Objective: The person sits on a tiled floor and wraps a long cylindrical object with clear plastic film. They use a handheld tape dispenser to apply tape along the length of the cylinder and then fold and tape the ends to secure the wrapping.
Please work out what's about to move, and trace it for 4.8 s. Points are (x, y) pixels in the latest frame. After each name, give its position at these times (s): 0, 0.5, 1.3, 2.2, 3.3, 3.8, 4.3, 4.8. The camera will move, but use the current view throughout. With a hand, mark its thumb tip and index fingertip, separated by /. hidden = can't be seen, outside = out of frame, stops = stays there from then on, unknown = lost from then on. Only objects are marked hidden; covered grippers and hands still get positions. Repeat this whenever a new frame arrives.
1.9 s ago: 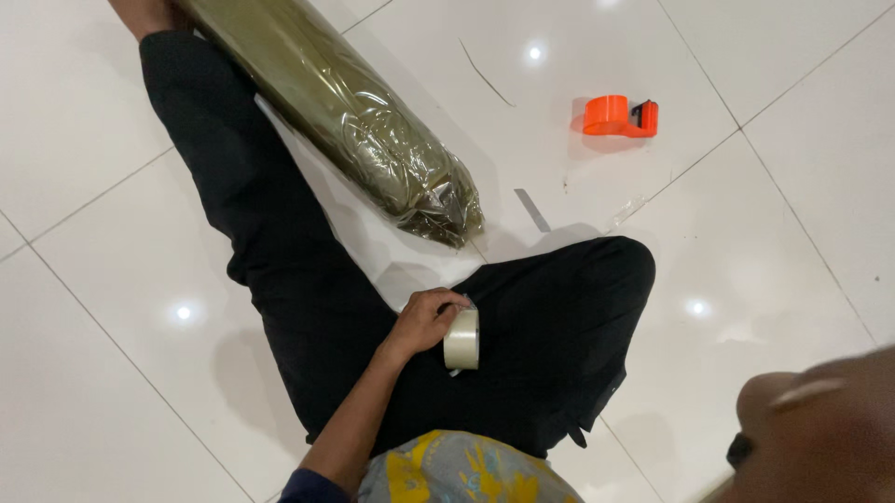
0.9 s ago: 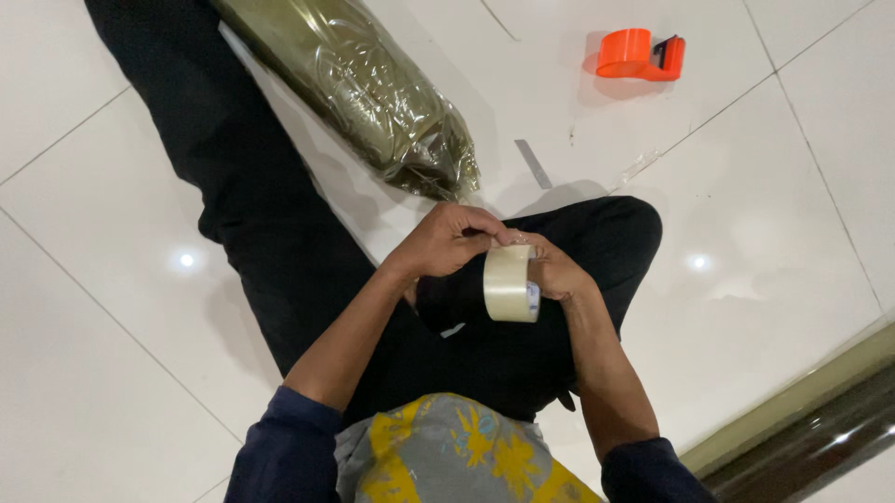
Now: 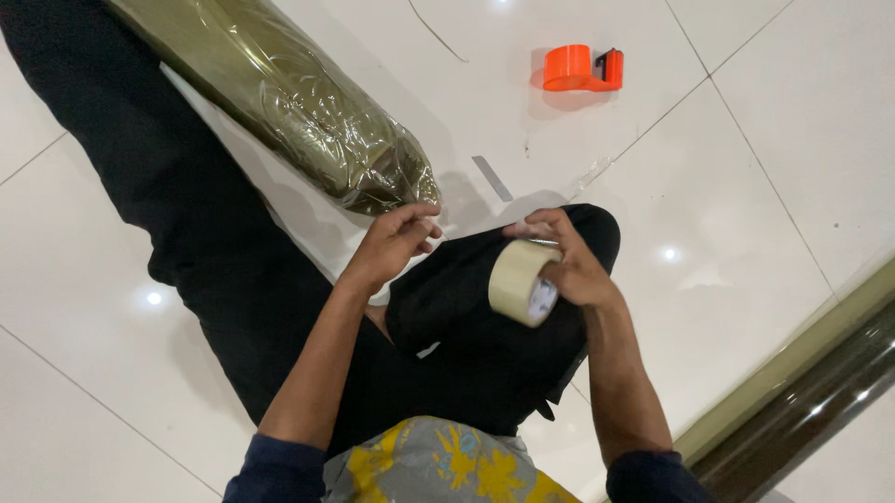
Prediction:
clear packing tape roll: (524, 282) (548, 174) (568, 154) (557, 154) stops
olive cylinder wrapped in plastic film: (280, 87) (280, 87) (280, 87) (294, 114) (286, 110) (286, 113) (278, 99) (275, 100)
left hand: (423, 220)/(433, 209) (382, 256)/(381, 243) (374, 254)/(367, 239) (386, 217)/(399, 179) (377, 234)/(372, 209) (389, 237)/(379, 192) (387, 243)/(386, 200) (416, 235)/(406, 199)
right hand: (535, 272)/(530, 217) (563, 165)/(559, 126) (583, 150)/(628, 111) (378, 230)/(410, 190) (427, 208)/(452, 195) (388, 231)/(386, 205) (379, 239)/(383, 191) (425, 203)/(450, 169)

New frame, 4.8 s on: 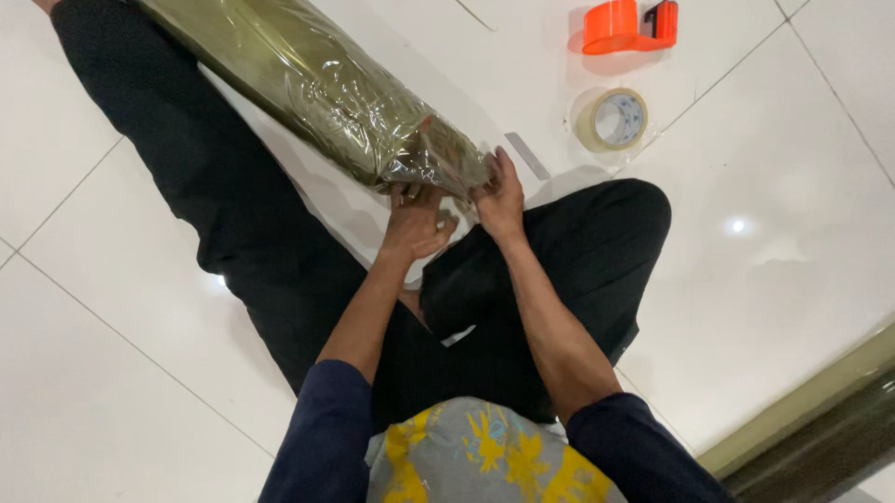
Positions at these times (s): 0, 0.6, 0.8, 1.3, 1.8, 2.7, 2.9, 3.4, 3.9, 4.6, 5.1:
olive cylinder wrapped in plastic film: (310, 84) (292, 81) (286, 85) (257, 56) (257, 56) (251, 45) (241, 40) (261, 64) (266, 74) (251, 53) (247, 48)
left hand: (459, 216)/(448, 180) (459, 204)/(434, 180) (448, 206)/(406, 203) (390, 182)/(370, 191) (375, 183)/(374, 154) (397, 177)/(396, 152) (397, 162)/(394, 153) (401, 170)/(412, 163) (404, 187)/(408, 162) (400, 176)/(400, 171) (404, 180)/(420, 162)
right hand: (467, 183)/(492, 146) (397, 236)/(401, 186) (387, 196)/(382, 172) (401, 240)/(408, 166) (366, 240)/(394, 171) (423, 191)/(440, 161) (412, 169)/(438, 162) (408, 185)/(416, 185) (402, 173)/(409, 173) (424, 178)/(426, 152) (418, 137)/(410, 135)

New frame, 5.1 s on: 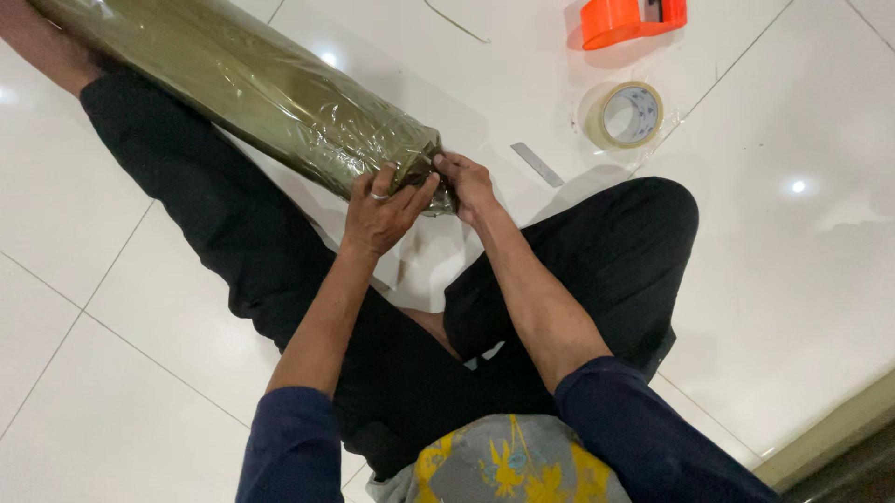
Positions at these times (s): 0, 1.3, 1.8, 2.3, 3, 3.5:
olive cylinder wrapped in plastic film: (260, 87) (247, 92) (250, 92) (262, 101) (235, 83) (247, 84)
left hand: (424, 194)/(437, 174) (412, 199)/(416, 192) (399, 192)/(403, 172) (410, 190)/(405, 126) (414, 169)/(410, 117) (411, 175)/(398, 122)
right hand: (433, 149)/(425, 147) (436, 192)/(441, 168) (424, 202)/(397, 162) (504, 178)/(509, 138) (383, 216)/(370, 206) (620, 140)/(650, 118)

